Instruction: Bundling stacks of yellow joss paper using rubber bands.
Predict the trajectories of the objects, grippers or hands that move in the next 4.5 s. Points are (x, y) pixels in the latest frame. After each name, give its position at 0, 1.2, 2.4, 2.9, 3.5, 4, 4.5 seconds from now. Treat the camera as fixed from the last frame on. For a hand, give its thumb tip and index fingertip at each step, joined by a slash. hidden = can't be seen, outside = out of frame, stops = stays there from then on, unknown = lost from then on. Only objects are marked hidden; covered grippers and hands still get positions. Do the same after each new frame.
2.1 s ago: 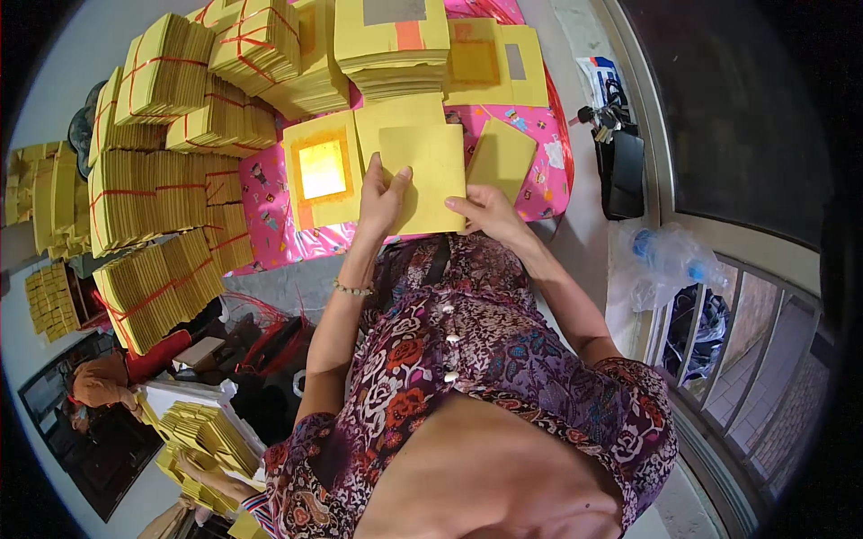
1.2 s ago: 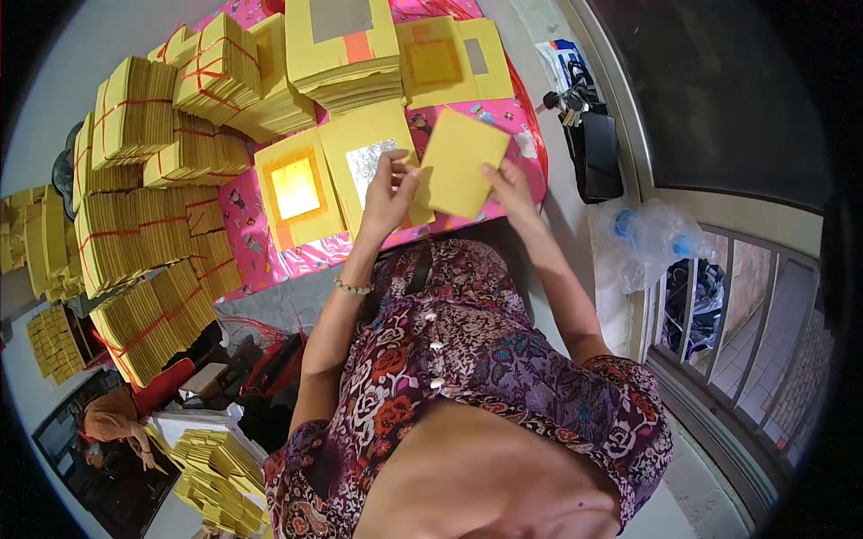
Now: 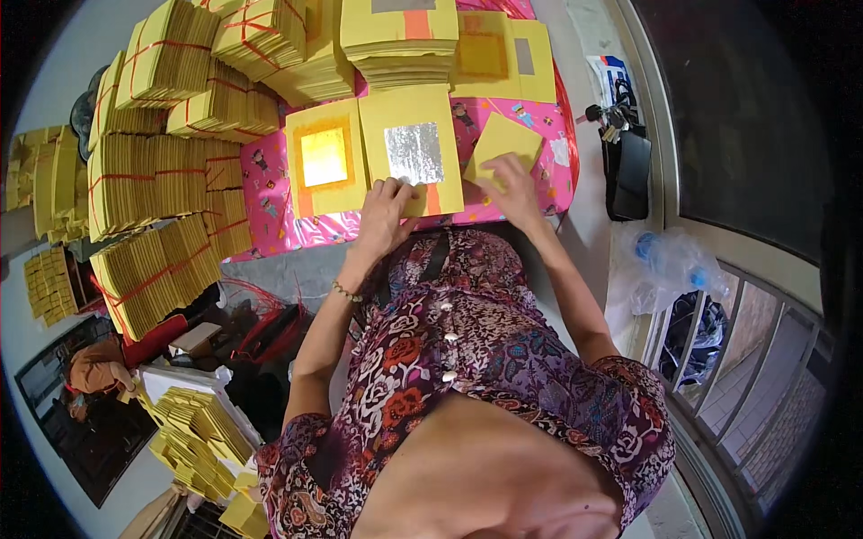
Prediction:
left hand: (414, 220)/(413, 194) (412, 202)/(408, 192) (423, 215)/(423, 191) stops
right hand: (482, 188)/(489, 166) (461, 200)/(465, 183) (466, 195)/(457, 177) (468, 212)/(468, 181) (473, 216)/(468, 189) (472, 207)/(463, 189) (448, 191)/(445, 182)

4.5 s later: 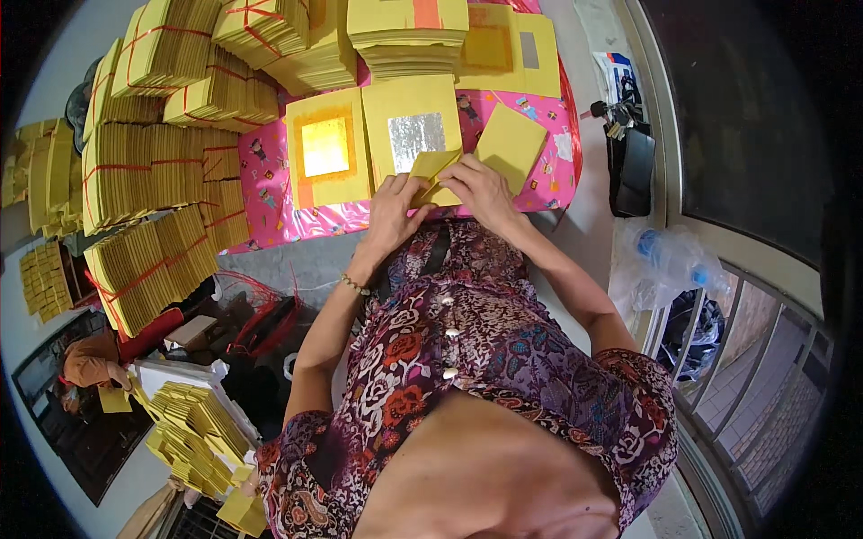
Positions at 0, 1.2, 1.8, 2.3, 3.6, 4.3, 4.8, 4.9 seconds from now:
yellow joss paper packet with silver foil: (414, 139) (414, 138) (414, 136) (415, 137) (398, 113) (438, 159) stops
left hand: (428, 206)/(426, 186) (422, 207)/(435, 187) (429, 211)/(435, 182) (429, 211)/(436, 182) (376, 176)/(371, 159) (412, 157)/(404, 123) (426, 152)/(400, 114) (428, 149)/(408, 114)
right hand: (450, 183)/(448, 174) (465, 200)/(466, 195) (455, 218)/(471, 175) (456, 223)/(472, 178) (468, 122)/(466, 104) (484, 132)/(427, 128) (449, 162)/(451, 124) (453, 159)/(450, 129)

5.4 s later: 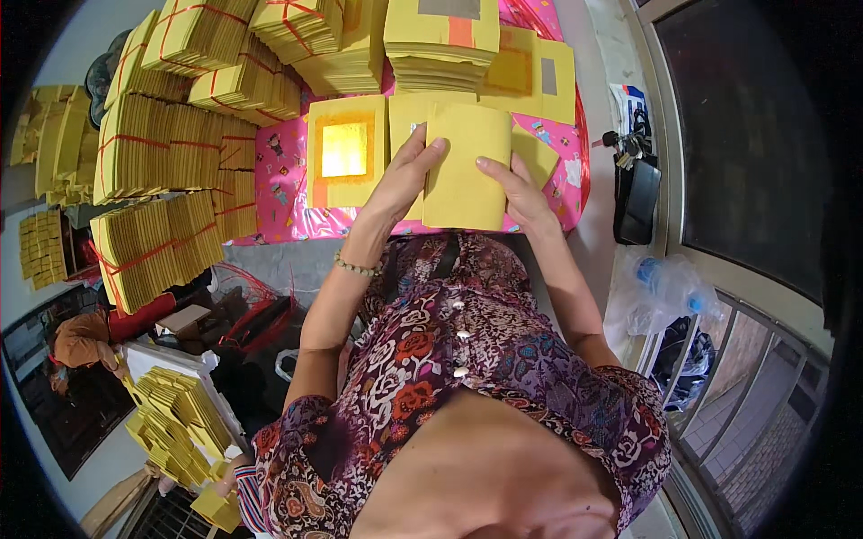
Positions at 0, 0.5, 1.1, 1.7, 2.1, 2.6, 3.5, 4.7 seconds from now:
yellow joss paper packet with silver foil: (467, 166) (473, 171) (466, 182) (444, 171) (438, 172) (456, 179) (472, 183) (474, 180)
left hand: (443, 139)/(448, 125) (462, 168)/(448, 138) (454, 166)/(445, 141) (435, 174)/(433, 165) (435, 174)/(432, 165) (443, 169)/(437, 145) (460, 160)/(456, 136) (463, 155)/(459, 137)
right hand: (480, 159)/(471, 142) (479, 177)/(480, 148) (493, 150)/(487, 138) (463, 180)/(462, 137) (456, 198)/(445, 140) (475, 168)/(473, 143) (490, 163)/(482, 155) (489, 187)/(479, 187)

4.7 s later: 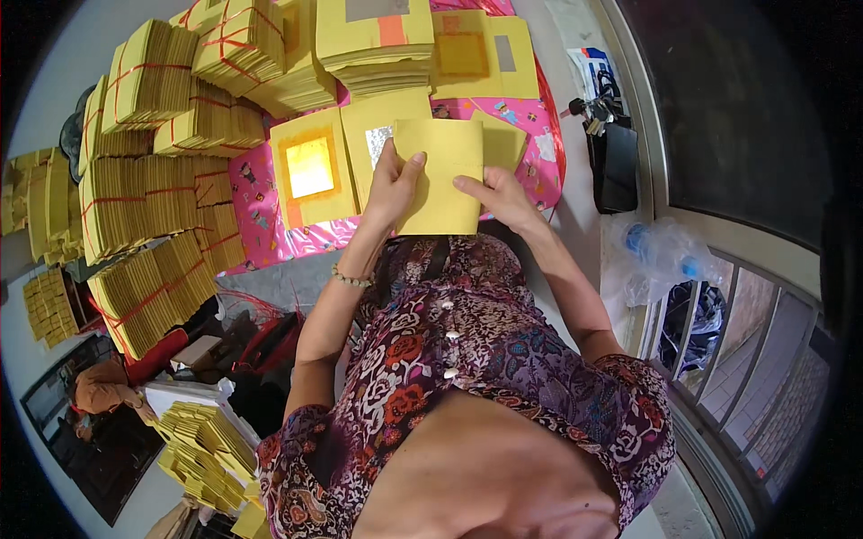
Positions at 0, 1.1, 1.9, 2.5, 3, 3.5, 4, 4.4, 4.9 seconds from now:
yellow joss paper packet with silver foil: (438, 175) (455, 195) (481, 154) (478, 154) (480, 153) (483, 147) stops
yellow joss paper packet with silver foil: (380, 137) (380, 137) (380, 137) (380, 137) (380, 137) (380, 137) (380, 137) (380, 157) (377, 157)
left hand: (423, 152)/(417, 134) (441, 173)/(431, 157) (455, 165)/(461, 142) (463, 198)/(472, 172) (474, 197)/(478, 177) (397, 225)/(393, 201) (397, 220)/(389, 203) (403, 218)/(392, 201) (395, 201)/(387, 193)
right hand: (456, 180)/(447, 181) (483, 177)/(475, 175) (493, 152)/(493, 150) (492, 161)/(513, 143) (485, 169)/(510, 140) (443, 219)/(435, 190) (438, 205)/(440, 199) (438, 199)/(442, 195) (453, 201)/(452, 176)

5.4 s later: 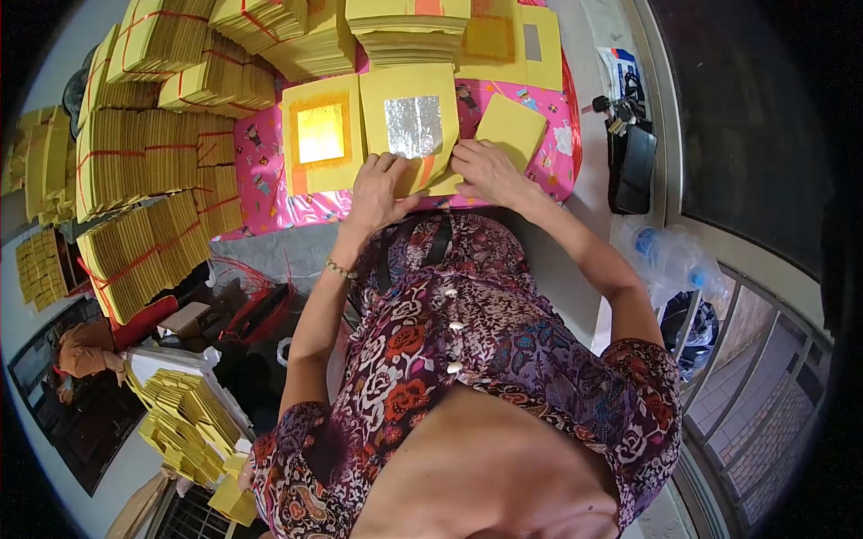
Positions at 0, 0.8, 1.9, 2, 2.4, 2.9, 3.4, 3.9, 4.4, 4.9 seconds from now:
left hand: (416, 190)/(409, 166) (411, 174)/(402, 161) (400, 168)/(391, 133) (404, 176)/(408, 144) (424, 197)/(426, 154) (420, 197)/(421, 152) (418, 194)/(421, 150) (424, 199)/(420, 151) (422, 195)/(418, 151) (428, 192)/(397, 140)
right hand: (467, 186)/(457, 167) (454, 209)/(468, 167) (464, 183)/(460, 156) (461, 167)/(466, 133) (455, 170)/(464, 139) (456, 170)/(460, 138) (444, 192)/(456, 144) (450, 186)/(455, 146) (457, 187)/(462, 145) (446, 174)/(440, 159)

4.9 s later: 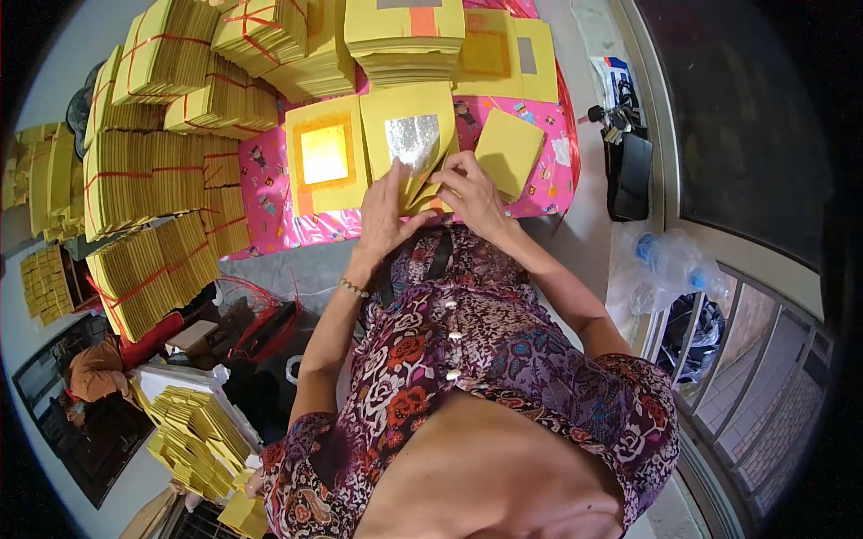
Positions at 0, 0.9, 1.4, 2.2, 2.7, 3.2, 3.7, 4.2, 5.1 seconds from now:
yellow joss paper packet with silver foil: (411, 141) (418, 158) (409, 168) (412, 164) (409, 163) (440, 183) (424, 167) (429, 167) (436, 167)
left hand: (429, 210)/(396, 160) (371, 190)/(369, 184) (372, 191)/(358, 176) (374, 190)/(352, 173) (373, 190)/(362, 176) (428, 194)/(426, 161) (418, 171)/(414, 154) (410, 161)/(395, 135) (422, 171)/(406, 143)
right hand: (445, 192)/(438, 178) (484, 101)/(444, 101) (485, 107)/(445, 116) (490, 108)/(449, 117) (492, 105)/(456, 122) (439, 138)/(410, 140) (456, 140)/(438, 130) (444, 152)/(435, 138) (448, 166)/(444, 141)

